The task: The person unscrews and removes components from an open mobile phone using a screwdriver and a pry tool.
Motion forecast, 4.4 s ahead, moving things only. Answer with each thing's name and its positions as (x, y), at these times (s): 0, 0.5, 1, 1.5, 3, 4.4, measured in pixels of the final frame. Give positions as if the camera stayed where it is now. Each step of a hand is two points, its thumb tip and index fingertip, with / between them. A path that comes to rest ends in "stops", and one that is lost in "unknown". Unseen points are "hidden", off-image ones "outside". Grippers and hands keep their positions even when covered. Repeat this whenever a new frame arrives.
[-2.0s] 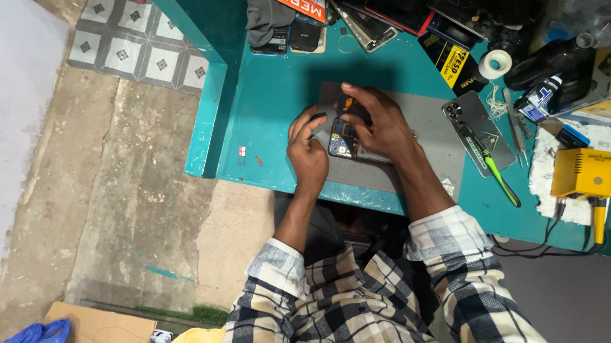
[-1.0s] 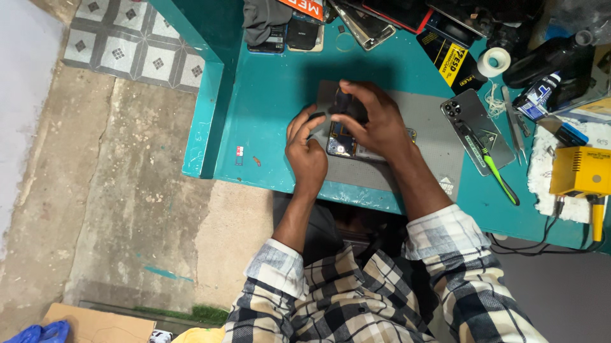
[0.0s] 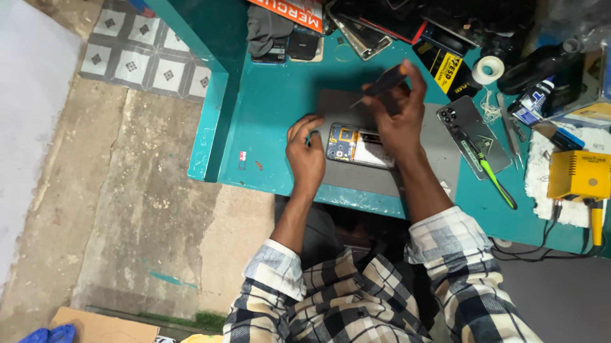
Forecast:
dark blue and orange screwdriver: (384, 83) (401, 73) (398, 74) (395, 74) (368, 103) (361, 104)
left hand: (315, 135)/(322, 123) (328, 103)/(329, 98) (326, 105)/(330, 103) (320, 113)/(322, 108) (323, 121)/(321, 115) (323, 125)/(328, 118)
right hand: (366, 101)/(405, 63) (378, 88)/(426, 52) (375, 90)/(420, 52) (373, 90)/(419, 52) (351, 118)/(385, 89) (345, 118)/(375, 88)

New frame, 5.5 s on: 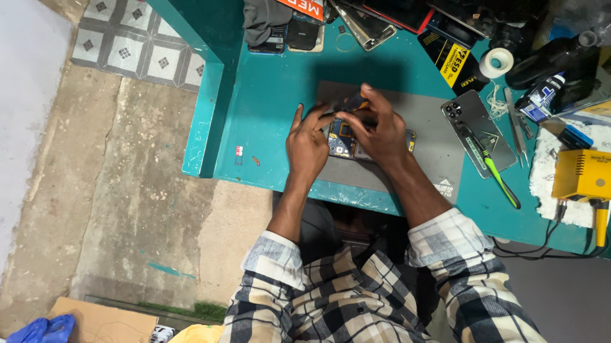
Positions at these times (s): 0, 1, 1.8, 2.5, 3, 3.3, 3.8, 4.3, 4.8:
dark blue and orange screwdriver: (350, 104) (371, 134) (374, 145) (372, 146) (371, 147) (369, 146) (362, 144) (348, 142) (348, 138)
left hand: (314, 125)/(328, 105) (315, 160)/(334, 128) (318, 164)/(343, 143) (319, 164)/(340, 137) (317, 166)/(346, 144) (318, 166)/(347, 148) (317, 164)/(337, 136) (305, 156)/(320, 131) (307, 156)/(318, 127)
right hand: (341, 116)/(368, 87) (356, 144)/(389, 117) (360, 154)/(395, 132) (359, 155)/(389, 136) (358, 153)/(386, 134) (357, 154)/(384, 134) (349, 154)/(372, 133) (345, 156)/(352, 129) (341, 149)/(356, 123)

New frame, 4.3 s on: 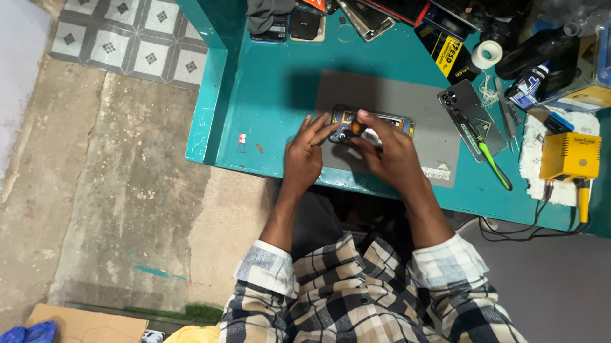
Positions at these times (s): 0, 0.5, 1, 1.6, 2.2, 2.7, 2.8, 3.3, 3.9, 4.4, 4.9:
right hand: (352, 142)/(363, 113) (349, 135)/(367, 106) (347, 138)/(366, 103) (354, 142)/(359, 111) (361, 137)/(373, 103) stops

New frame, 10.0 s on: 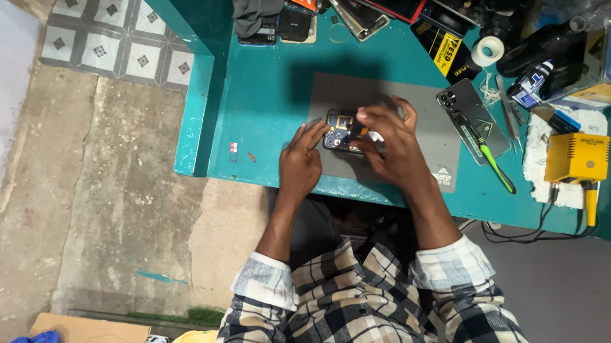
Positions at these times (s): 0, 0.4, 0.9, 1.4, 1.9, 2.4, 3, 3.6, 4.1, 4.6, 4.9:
dark blue and orange screwdriver: (358, 130) (356, 130) (358, 130) (359, 132) (359, 131) (355, 132) (352, 132) (414, 84) (416, 80) stops
left hand: (309, 149)/(321, 121) (309, 150)/(321, 122) (309, 150)/(320, 122) (310, 151)/(321, 123) (309, 151)/(321, 124) (310, 152)/(321, 125) (308, 152)/(319, 125) (320, 87)/(324, 78) (322, 88)/(324, 85) stops
right hand: (349, 147)/(360, 115) (349, 149)/(357, 116) (352, 147)/(361, 115) (350, 150)/(365, 118) (350, 148)/(367, 115) (346, 150)/(358, 116) (345, 149)/(353, 118) (392, 99)/(445, 55) stops

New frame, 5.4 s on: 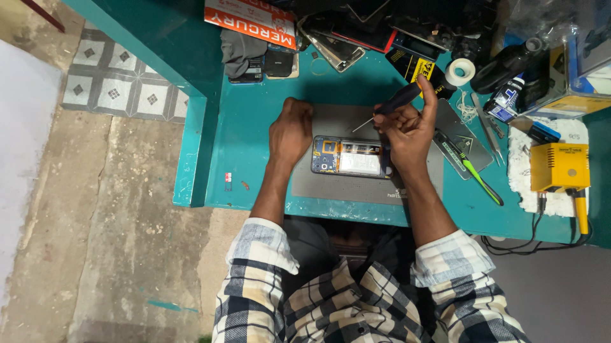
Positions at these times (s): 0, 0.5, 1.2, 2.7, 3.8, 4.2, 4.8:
dark blue and orange screwdriver: (396, 101) (396, 101) (395, 101) (378, 132) (368, 142) (369, 141) (356, 141)
left hand: (307, 113)/(309, 111) (313, 115)/(314, 114) (304, 115)/(308, 114) (318, 148)/(320, 145) (310, 150)/(314, 149) (313, 152)/(317, 148) (307, 167)/(320, 156)
right hand: (377, 117)/(422, 77) (376, 118)/(421, 78) (376, 118)/(422, 77) (359, 143)/(400, 117) (350, 151)/(387, 132) (350, 151)/(388, 132) (343, 154)/(371, 125)

